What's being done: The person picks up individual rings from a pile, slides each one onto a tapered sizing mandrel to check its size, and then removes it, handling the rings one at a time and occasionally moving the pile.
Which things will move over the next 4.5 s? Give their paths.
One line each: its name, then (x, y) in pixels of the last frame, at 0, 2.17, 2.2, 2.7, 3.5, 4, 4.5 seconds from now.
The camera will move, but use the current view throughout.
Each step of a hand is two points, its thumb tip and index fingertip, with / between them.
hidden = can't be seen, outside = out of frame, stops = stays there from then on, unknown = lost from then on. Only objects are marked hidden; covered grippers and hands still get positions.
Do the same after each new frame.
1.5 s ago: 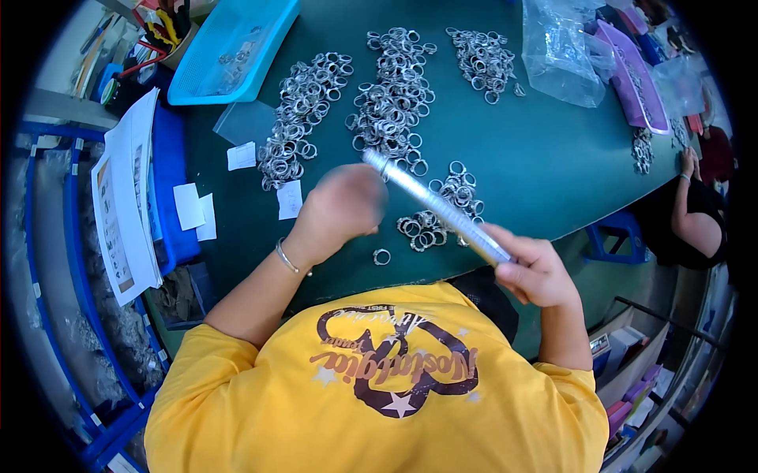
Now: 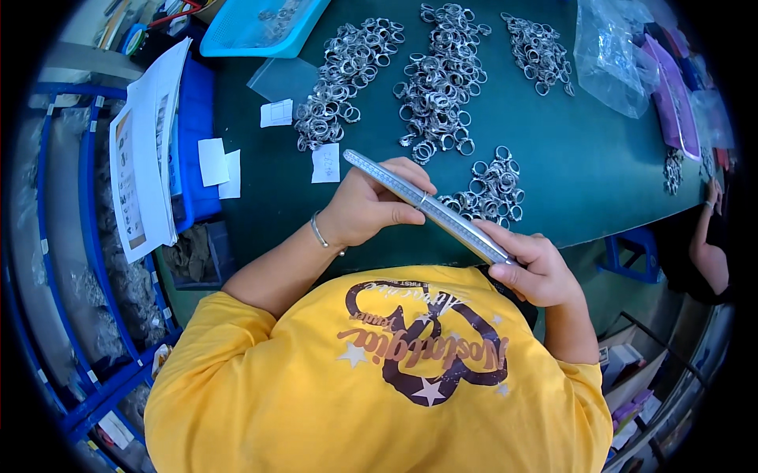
tapered metal ring sizing mandrel: (434, 207) (527, 91) (528, 91) (591, 141) (604, 154) (606, 151) (607, 145)
left hand: (423, 220)/(431, 193) (441, 192)/(447, 184) (443, 187)/(449, 180) (468, 130)/(472, 125) (541, 38)/(543, 35) (557, 67)/(556, 64) outside
right hand: (494, 270)/(477, 224) (535, 121)/(526, 104) (534, 119)/(524, 104) (577, 182)/(584, 160) (582, 195)/(591, 176) (583, 194)/(592, 173) (580, 186)/(593, 166)

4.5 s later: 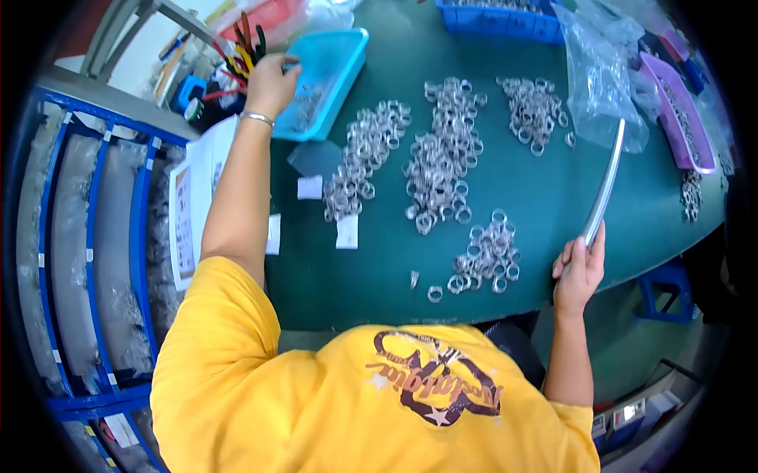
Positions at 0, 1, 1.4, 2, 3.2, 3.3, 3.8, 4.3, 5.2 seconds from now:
tapered metal ring sizing mandrel: (606, 189) (466, 270) (429, 278) (447, 270) (484, 227) (480, 239) (446, 253) (442, 260) (559, 203)
silver ring: (415, 279) (387, 220) (415, 273) hidden hidden hidden hidden hidden hidden
silver ring: (435, 293) (435, 293) (435, 293) (435, 293) (396, 184) (394, 185) (429, 243) (425, 251) (424, 173)
left hand: (297, 68)/(294, 61) (388, 219)/(398, 212) (418, 291)/(423, 263) (407, 249)/(412, 227) (385, 191)/(401, 177) (383, 188)/(401, 174) (427, 258)/(432, 233) (426, 269)/(431, 244) (418, 175)/(418, 166)
right hand: (580, 237)/(596, 215) (499, 340)/(502, 294) (476, 337)/(466, 298) (495, 327)/(480, 287) (525, 306)/(517, 257) (521, 313)/(513, 264) (496, 316)/(485, 272) (490, 320)/(478, 275) (580, 255)/(588, 227)

